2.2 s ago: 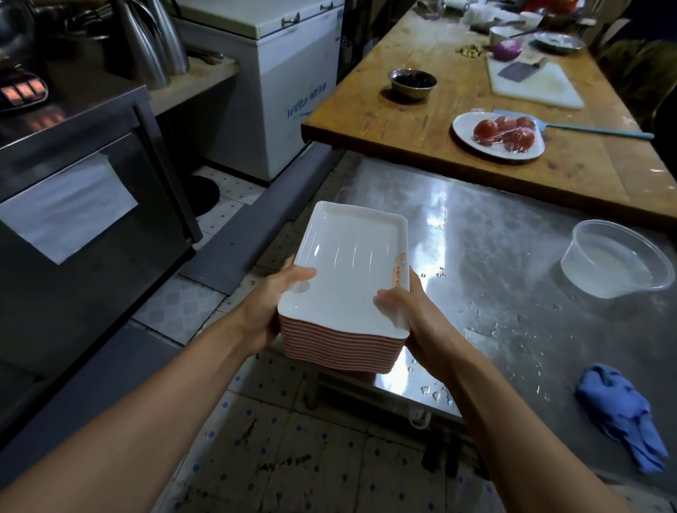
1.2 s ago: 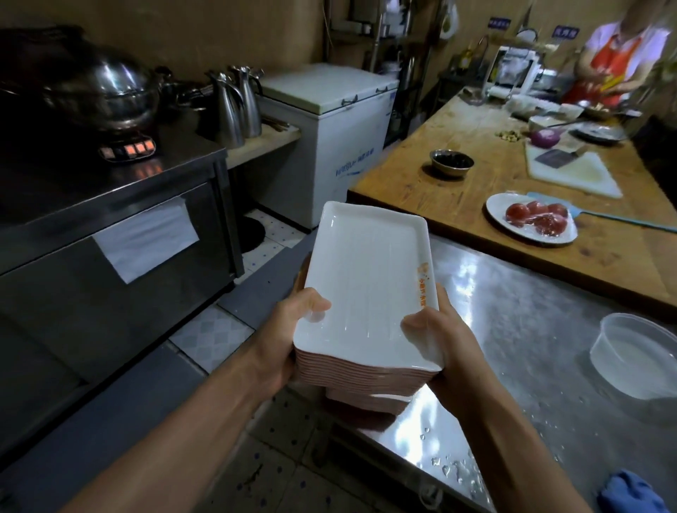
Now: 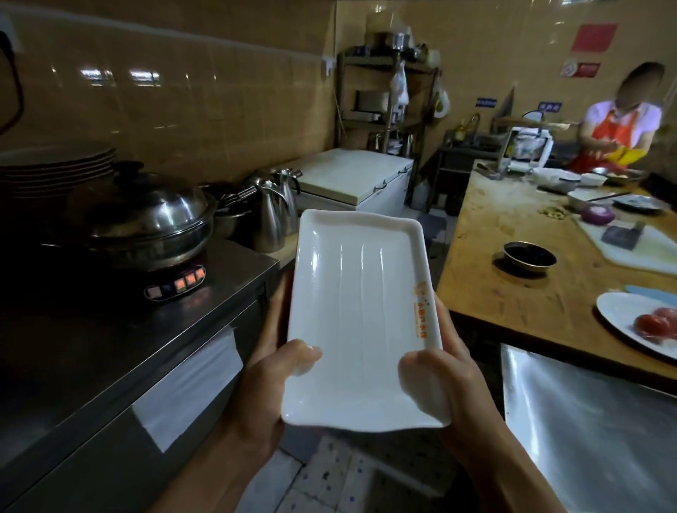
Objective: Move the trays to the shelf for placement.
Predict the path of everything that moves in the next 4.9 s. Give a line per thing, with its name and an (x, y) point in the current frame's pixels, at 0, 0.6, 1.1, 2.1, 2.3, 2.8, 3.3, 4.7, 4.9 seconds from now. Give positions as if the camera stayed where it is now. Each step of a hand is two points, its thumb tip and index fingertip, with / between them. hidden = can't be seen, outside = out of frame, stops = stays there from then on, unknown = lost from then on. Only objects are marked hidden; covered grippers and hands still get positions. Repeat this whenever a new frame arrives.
tall stack of red-and-white rectangular trays: (363, 320) (375, 193) (390, 152) (425, 127) (430, 120) (441, 123) (442, 118) (434, 110) (428, 108)
left hand: (316, 347)/(311, 270) (351, 204)/(350, 168) (372, 160)/(374, 136) (414, 127)/(413, 119) (418, 115)/(420, 113) (432, 117)/(432, 115) (435, 115)/(434, 114) (429, 107)/(426, 105) (424, 105)/(421, 103)
right hand: (405, 367)/(393, 282) (392, 213)/(396, 175) (402, 170)/(406, 144) (429, 136)/(434, 122) (432, 132)/(439, 116) (445, 127)/(449, 117) (447, 122)/(450, 116) (438, 111)/(437, 107) (432, 109)/(431, 105)

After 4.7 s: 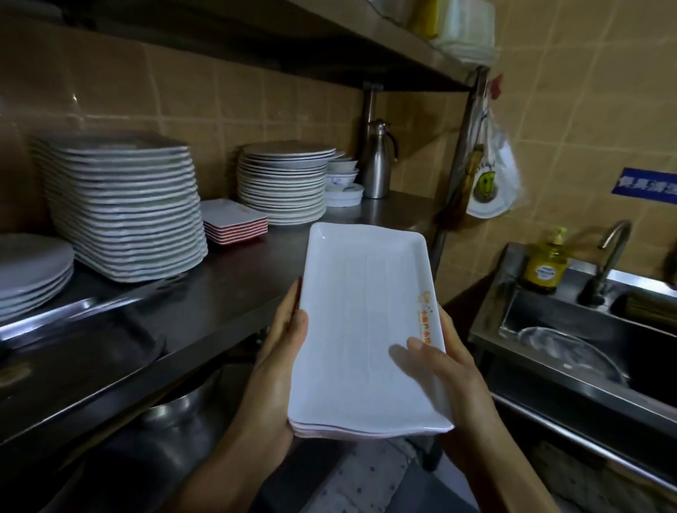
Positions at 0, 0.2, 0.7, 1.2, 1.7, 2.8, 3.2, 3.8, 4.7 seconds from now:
tall stack of red-and-white rectangular trays: (368, 330) (355, 272) (327, 217) (315, 176) (282, 176) (273, 183) stops
left hand: (306, 315)/(309, 273) (309, 259)/(311, 232) (306, 201)/(282, 198) (269, 176)/(252, 168) (236, 178)/(230, 172) (241, 191)/(233, 177) (244, 184)/(242, 186) (248, 181)/(251, 202) (247, 185)/(248, 206)
right hand: (404, 350)/(408, 292) (382, 286)/(382, 244) (342, 228)/(333, 202) (314, 186)/(299, 175) (275, 178)/(260, 171) (265, 179)/(254, 186) (265, 174)/(254, 182) (267, 170)/(253, 180) (276, 236)/(265, 180)

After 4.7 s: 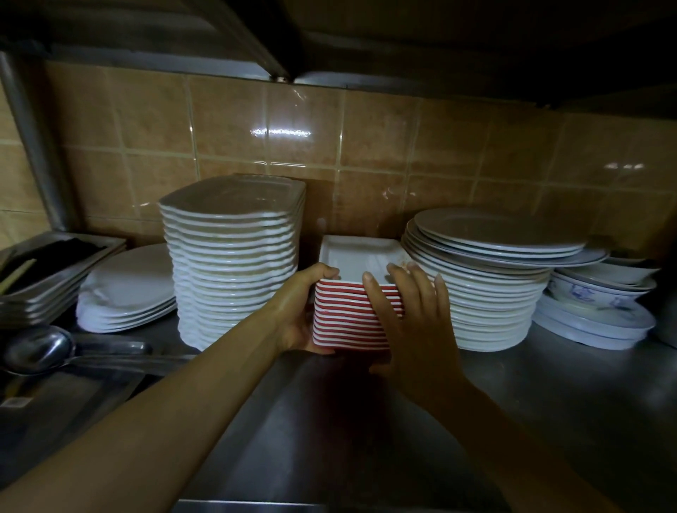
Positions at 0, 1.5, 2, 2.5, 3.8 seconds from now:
tall stack of red-and-white rectangular trays: (361, 293) (367, 281) (367, 275) (365, 273) (281, 329)
left hand: (340, 278)/(351, 301) (343, 319)/(345, 261) (339, 314)/(341, 268) (333, 311)/(338, 268) outside
right hand: (364, 366)/(371, 278) (367, 319)/(375, 257) (379, 309)/(374, 259) (380, 311)/(369, 262) outside

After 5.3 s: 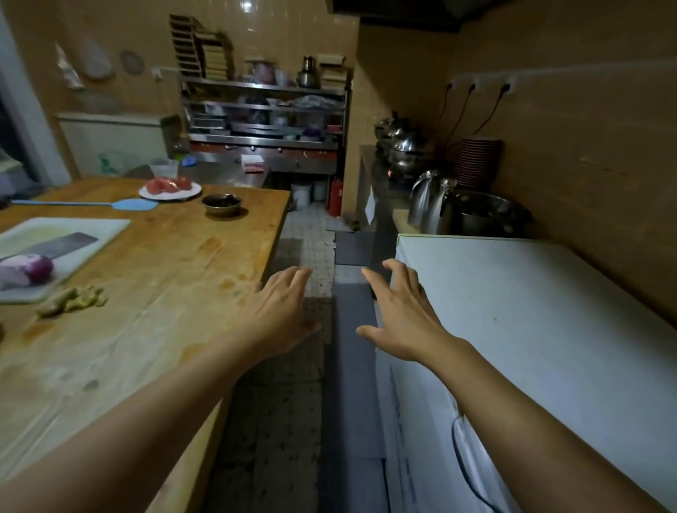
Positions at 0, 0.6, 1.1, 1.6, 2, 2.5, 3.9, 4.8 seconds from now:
left hand: (324, 316)/(309, 255) (331, 221)/(325, 192) (322, 185)/(317, 163) (316, 160)/(312, 145) (306, 148)/(297, 136) (280, 146)/(269, 140) (245, 163)/(244, 165) (256, 165)/(251, 162)
right hand: (353, 322)/(366, 262) (348, 225)/(355, 194) (336, 189)/(339, 167) (327, 164)/(330, 148) (314, 149)/(314, 136) (287, 146)/(285, 137) (259, 163)/(263, 156) (265, 162)/(260, 158)

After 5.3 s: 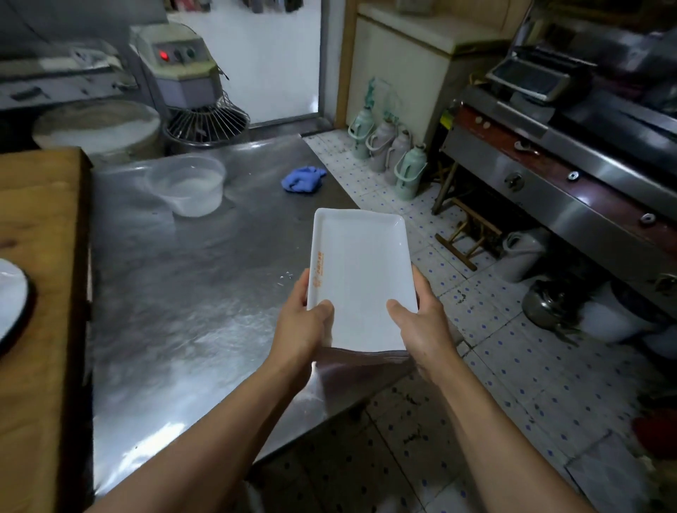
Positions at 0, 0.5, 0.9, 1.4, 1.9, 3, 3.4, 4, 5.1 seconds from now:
short stack of red-and-white rectangular trays: (362, 283) (192, 288) outside hidden hidden hidden hidden hidden hidden
left hand: (320, 307)/(321, 266) (155, 340)/(133, 289) unknown
right hand: (390, 299)/(396, 260) (247, 284)/(220, 229) outside unknown

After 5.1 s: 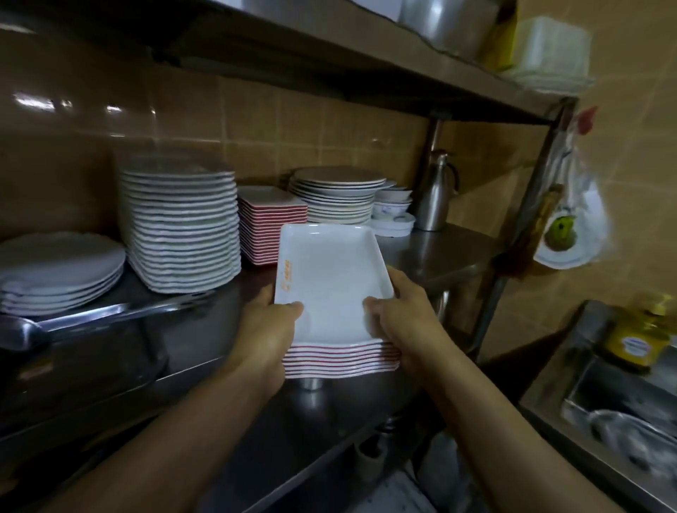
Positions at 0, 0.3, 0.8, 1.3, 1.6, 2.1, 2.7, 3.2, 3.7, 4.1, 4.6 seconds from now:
short stack of red-and-white rectangular trays: (334, 298) (323, 266) (310, 208) (307, 194) (307, 194) (301, 192) (306, 186) (299, 190) (301, 186) (291, 183) (290, 179)
left hand: (300, 308)/(300, 282) (293, 269)/(291, 249) (289, 213)/(282, 200) (294, 198)/(287, 195) (293, 197)/(299, 193) (285, 193)/(292, 190) (279, 192)/(286, 189) (282, 187)/(285, 188) (298, 218)/(287, 161) (281, 214)/(277, 183) (278, 211)/(272, 179)
right hand: (367, 300)/(369, 265) (346, 264)/(345, 239) (333, 207)/(329, 192) (327, 191)/(318, 180) (325, 192)/(314, 181) (315, 192)/(308, 184) (319, 215)/(320, 164) (319, 225)/(313, 188) (320, 221)/(314, 185) (306, 214)/(299, 177) (305, 195)/(300, 169)

